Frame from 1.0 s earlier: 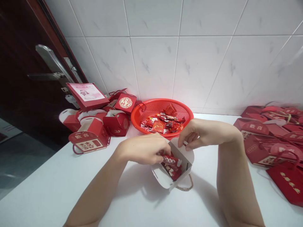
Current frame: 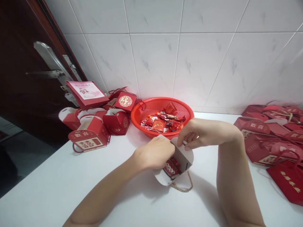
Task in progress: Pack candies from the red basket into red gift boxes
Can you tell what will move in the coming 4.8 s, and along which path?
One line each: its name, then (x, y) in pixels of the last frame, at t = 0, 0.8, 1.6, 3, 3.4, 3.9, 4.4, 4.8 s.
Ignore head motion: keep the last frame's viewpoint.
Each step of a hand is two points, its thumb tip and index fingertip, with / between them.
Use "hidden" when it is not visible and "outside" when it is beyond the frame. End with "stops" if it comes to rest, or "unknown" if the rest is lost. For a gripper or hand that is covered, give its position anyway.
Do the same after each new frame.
red gift box with tan rope handles: (174, 164) (176, 165) (177, 159) (177, 163) (173, 161) (175, 169) (179, 168) (186, 165)
red snack packet with white patterned edge: (171, 167) (177, 160) (179, 160) hidden hidden hidden hidden hidden
left hand: (160, 159)/(162, 164) (169, 152)/(167, 159) (169, 145)/(158, 154) (170, 165)/(169, 163) (170, 161)/(167, 151) (174, 169)/(170, 161) (181, 167)/(174, 159) (187, 159)/(179, 156)
right hand: (188, 148)/(180, 151) (188, 146)/(182, 150) (188, 141)/(181, 136) (187, 155)/(189, 136) (184, 160)/(178, 151) (188, 158)/(183, 147) (198, 151)/(190, 147) (195, 161)/(189, 152)

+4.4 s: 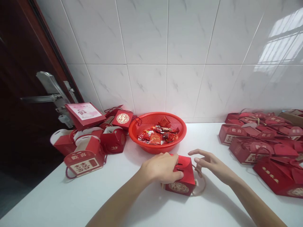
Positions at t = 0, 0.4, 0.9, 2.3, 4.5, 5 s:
red gift box with tan rope handles: (180, 177) (186, 172) (186, 171) (194, 172) hidden hidden
left hand: (181, 175)/(174, 169) (186, 166)/(178, 165) (174, 168)/(171, 163) (193, 160)/(195, 142) (183, 177)/(186, 172) (147, 144)/(150, 140)
right hand: (194, 157)/(187, 155) (192, 166)/(187, 159) (191, 167)/(188, 165) (193, 150)/(190, 144) unknown

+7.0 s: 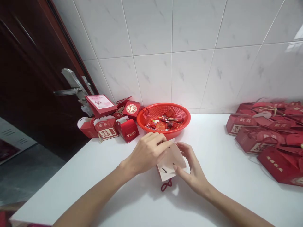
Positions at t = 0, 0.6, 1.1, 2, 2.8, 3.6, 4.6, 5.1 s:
red gift box with cream label and dark red cords: (169, 163) (166, 161) (164, 160) (162, 152) stops
dark red wrapped candy: hidden hidden hidden hidden (169, 112) (169, 106) (171, 107) (176, 104)
left hand: (164, 144)/(172, 143) (160, 133)/(164, 132) (158, 147)/(161, 133) (163, 124)/(169, 121) (165, 116)/(169, 113) (171, 113)/(169, 112) (169, 104)/(168, 108) (162, 124)/(164, 122)
right hand: (174, 163)/(176, 145) (172, 172)/(176, 145) (172, 172)/(174, 146) (165, 123)/(164, 115) (168, 112)/(170, 115) (167, 109)/(173, 110) (167, 110)/(171, 112) (172, 107)/(174, 105)

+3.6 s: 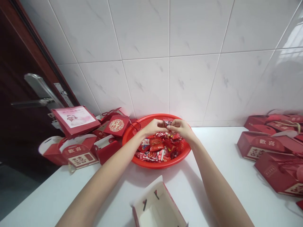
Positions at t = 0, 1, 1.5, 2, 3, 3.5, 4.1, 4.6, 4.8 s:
dark red wrapped candy: (168, 123) (171, 124) (177, 119) (181, 119) (181, 115) (181, 110) (178, 112) (180, 111) (181, 111)
yellow wrapped candy: hidden hidden (170, 136) (171, 135) (170, 117) (165, 118) (148, 115) (151, 118) (152, 119)
left hand: (170, 133)/(167, 130) (168, 120)/(167, 124) (158, 143)/(161, 139) (168, 138)/(170, 138) (170, 124)/(171, 115) (171, 128)/(169, 115) (156, 111)/(155, 116) (156, 115)/(157, 121) (156, 117)/(156, 123)
right hand: (165, 127)/(172, 128) (164, 127)/(171, 130) (172, 123)/(174, 121) (176, 123)/(177, 119) (172, 118)/(175, 114) (172, 119)/(175, 112) (164, 120)/(174, 115) stops

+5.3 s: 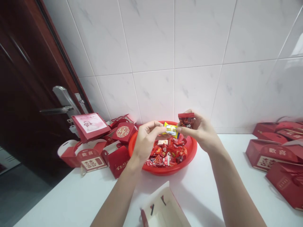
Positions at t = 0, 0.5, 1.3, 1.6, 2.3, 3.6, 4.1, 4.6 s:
dark red wrapped candy: (186, 120) (184, 121) (182, 123) (179, 125) (180, 126) (179, 126) stops
yellow wrapped candy: (171, 129) (171, 130) (167, 133) (167, 133) (170, 135) (173, 135) stops
left hand: (170, 127)/(166, 132) (172, 126)/(170, 132) (172, 130)/(167, 137) (170, 131)/(166, 136) (173, 131)/(167, 140) (176, 132)/(166, 140) (176, 134)/(170, 142) (172, 130)/(169, 139)
right hand: (175, 129)/(180, 121) (173, 131)/(177, 122) (170, 135)/(175, 124) (170, 133)/(173, 128) (170, 135)/(172, 130) (175, 129)/(173, 129) (176, 139)/(171, 128) (171, 136)/(169, 131)

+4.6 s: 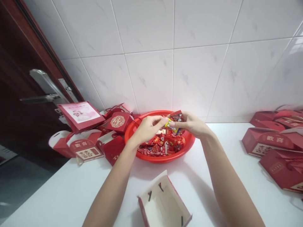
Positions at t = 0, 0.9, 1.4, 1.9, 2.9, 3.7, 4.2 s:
dark red wrapped candy: (176, 117) (184, 117) (184, 117) (183, 117) (180, 118) stops
yellow wrapped candy: (170, 124) (178, 120) (178, 120) (177, 120) (173, 121) stops
left hand: (169, 119)/(166, 128) (159, 139)/(159, 136) (158, 147)/(157, 140) unknown
right hand: (168, 125)/(166, 121) (176, 117)/(177, 117) (175, 117)/(176, 117) (175, 118)/(175, 118) (171, 120)/(173, 120) (171, 120)/(173, 118) (170, 119)/(171, 117)

